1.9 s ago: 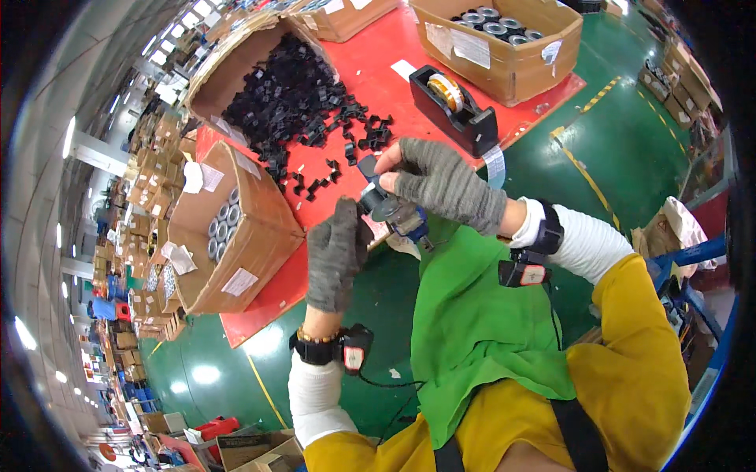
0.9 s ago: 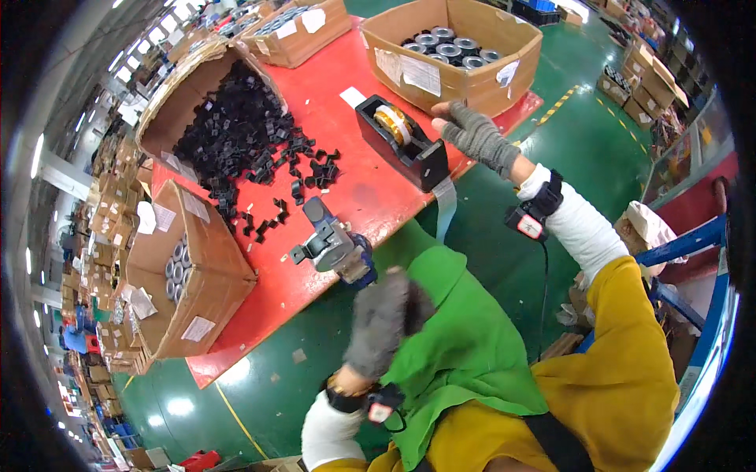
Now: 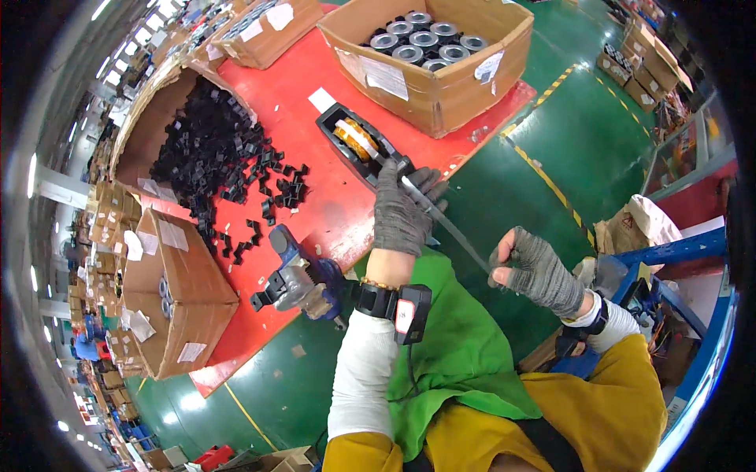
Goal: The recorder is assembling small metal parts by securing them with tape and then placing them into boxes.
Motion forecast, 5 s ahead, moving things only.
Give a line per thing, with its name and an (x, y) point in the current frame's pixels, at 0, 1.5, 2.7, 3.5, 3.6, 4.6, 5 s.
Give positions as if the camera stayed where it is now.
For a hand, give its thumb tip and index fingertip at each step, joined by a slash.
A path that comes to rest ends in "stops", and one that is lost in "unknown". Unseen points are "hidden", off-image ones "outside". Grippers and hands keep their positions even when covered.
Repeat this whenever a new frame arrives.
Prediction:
strip of clear tape: (449, 228) (309, 323) (359, 331) (319, 306) (317, 307) (272, 255) (268, 244)
left hand: (384, 157)/(428, 169) (208, 291)/(264, 255) (361, 336)/(366, 325) (354, 323)/(362, 326) (352, 325)/(359, 326) (258, 254)/(259, 237) (254, 248)/(254, 229)
right hand: (499, 274)/(505, 261) (377, 381)/(371, 359) (381, 357)/(379, 340) (325, 323)/(309, 306) (328, 324)/(306, 305) (342, 255)/(336, 252) (279, 264)/(287, 257)

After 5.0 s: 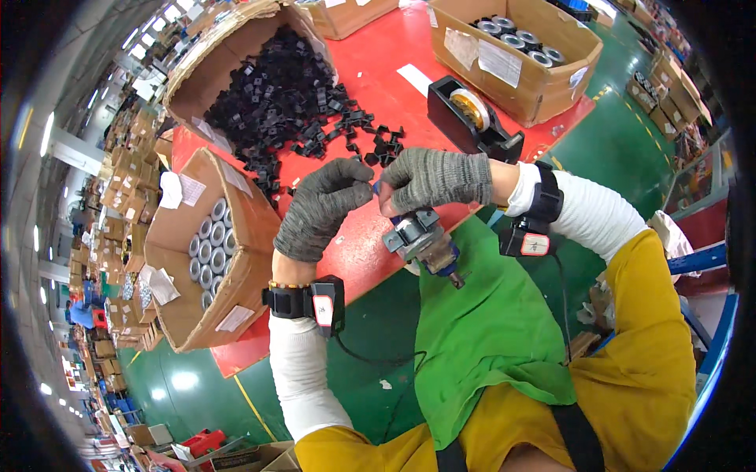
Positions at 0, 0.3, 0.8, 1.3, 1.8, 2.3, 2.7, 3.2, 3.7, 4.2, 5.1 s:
silver metal ring: (421, 237) (421, 237) (421, 237) (421, 237) (421, 237) (421, 237) (415, 238) (547, 176) (554, 17) (475, 38) hidden
black metal clip: (410, 230) (410, 230) (410, 230) (410, 230) (410, 230) (410, 230) (409, 239) (555, 140) outside hidden hidden
left hand: (365, 193)/(365, 174) (349, 182)/(352, 164) (371, 253)/(380, 248) (440, 257)/(440, 250) (416, 274)/(422, 272) (402, 259)/(378, 226) (402, 252)/(384, 233) (466, 237)/(445, 206) (326, 276)/(321, 272) (329, 288)/(324, 283) (135, 246)/(137, 241)
right hand: (389, 216)/(391, 212) (391, 210)/(391, 202) (437, 269)/(438, 262) (447, 287)/(448, 277) (448, 283)/(426, 265) (491, 263)/(477, 261) (465, 282)/(465, 267) (508, 190)/(503, 153) (554, 14)/(553, 10) (472, 38)/(474, 38) (542, 66)/(533, 51)

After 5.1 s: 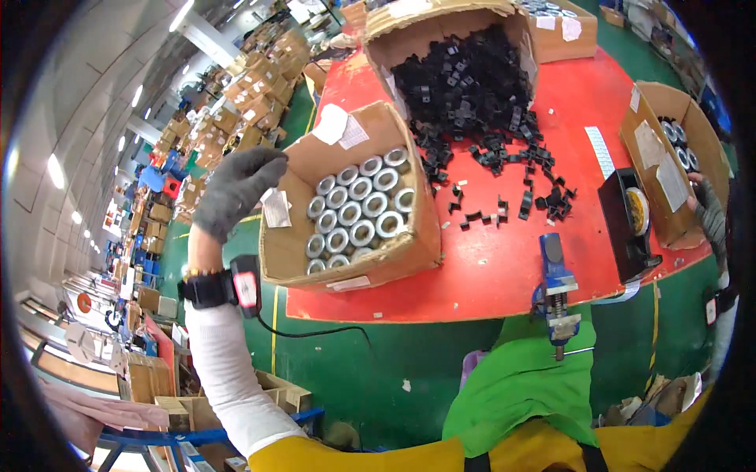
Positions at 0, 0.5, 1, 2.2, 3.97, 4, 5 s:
silver metal ring: hidden (413, 245) (410, 250) (514, 272) (530, 265) stops
bunch of silver metal rings: (366, 231) (366, 231) (366, 231) (366, 231) (413, 257) (432, 275) (476, 259)
left hand: (281, 167)/(282, 161) (363, 210)/(371, 194) (404, 249)/(410, 235) (508, 278)/(503, 263) (377, 296)/(404, 257) (391, 315)/(420, 279) (458, 309)/(462, 293)
right hand: (692, 198)/(691, 178) (694, 213)/(698, 197) (695, 214)/(700, 200) (689, 197)/(697, 181) (676, 195)/(687, 176) (676, 195)/(687, 176) (685, 204)/(691, 188)

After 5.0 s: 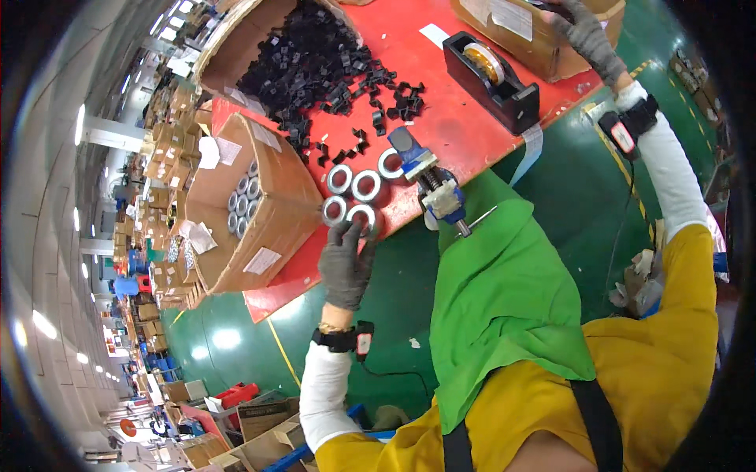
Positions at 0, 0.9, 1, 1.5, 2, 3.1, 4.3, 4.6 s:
silver metal ring: (361, 219) (378, 196) (383, 192) (406, 179) (420, 180) stops
small white sticker: hidden hidden hidden hidden hidden hidden (560, 177) (535, 179)
metal vise handle: (481, 218) (481, 218) (478, 225) (475, 225) (474, 228) (448, 241) hidden hidden
left hand: (368, 241)/(360, 225) (385, 217)/(369, 186) (389, 215)/(370, 180) (411, 202)/(392, 172) (425, 205)/(405, 170) (538, 174)/(528, 162) (496, 297)/(515, 256) (355, 159)/(342, 154)
right hand: (541, 23)/(539, 6) (490, 239)/(479, 205) (490, 243)/(477, 207) (489, 243)/(479, 213) (485, 246)/(481, 217) (553, 174)/(554, 154) (569, 182)/(577, 174) (546, 184)/(551, 174)

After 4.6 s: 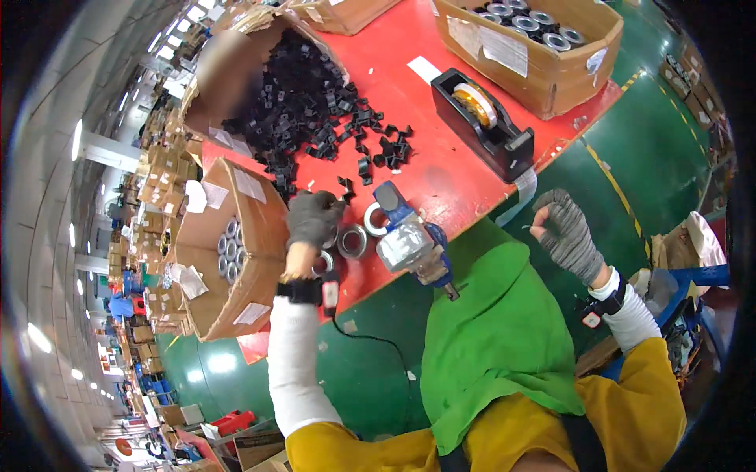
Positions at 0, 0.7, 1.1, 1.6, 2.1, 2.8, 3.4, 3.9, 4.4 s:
black metal clip: hidden (361, 271) (377, 292) (382, 291) (401, 329) (393, 245) stops
small white sticker: (527, 228) (451, 275) (383, 311) (389, 309) (404, 325) hidden hidden hidden hidden
strip of clear tape: hidden hidden hidden hidden hidden hidden hidden (511, 130) (559, 210)
left hand: (342, 206)/(329, 199) (355, 258)/(356, 261) (381, 291)/(385, 286) (383, 288)/(388, 285) (406, 327)/(398, 320) (366, 241)/(374, 236) (362, 313)/(380, 309) (504, 183)/(531, 192) (506, 130)/(535, 147)
right hand: (538, 232)/(543, 223) (422, 266)/(427, 258) (399, 305)/(404, 292) (402, 304)/(407, 291) (425, 308)/(420, 264) (409, 219)/(413, 211) (511, 130)/(513, 123) (526, 140)/(529, 126) (594, 262)/(600, 250)

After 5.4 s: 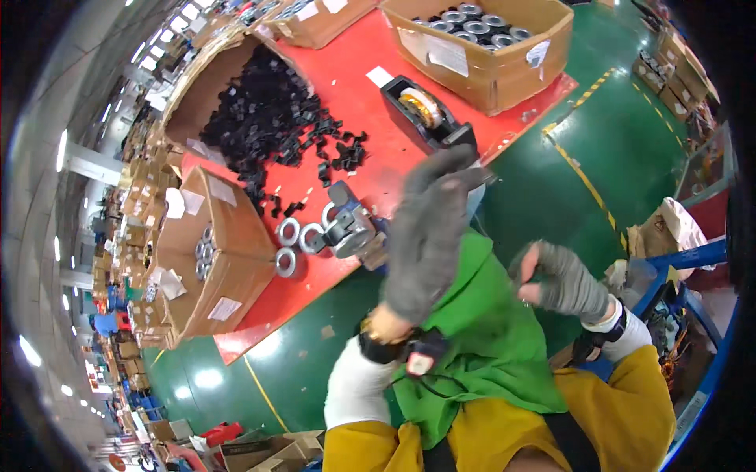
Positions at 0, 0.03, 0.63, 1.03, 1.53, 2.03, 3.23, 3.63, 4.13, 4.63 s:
strip of clear tape: (496, 248) (471, 258) (378, 270) (380, 266) (405, 289) (379, 262) (332, 226) (320, 198) hidden hidden
left hand: (459, 195)/(470, 170) (436, 204)/(450, 176) (297, 229)/(336, 215) (283, 219)/(338, 192) (395, 294)/(399, 282) (407, 278)/(412, 281) (327, 210)/(332, 206) (308, 200)/(309, 188) (317, 214)/(335, 204) (357, 239)/(342, 216)
right hand: (528, 280)/(534, 267) (516, 291)/(521, 277) (427, 326)/(425, 309) (427, 321)/(425, 305) (424, 311)/(423, 297) (393, 276)/(392, 267) (413, 257)/(388, 259) (333, 204)/(333, 193) (359, 250)/(355, 232) (418, 259)/(403, 242)

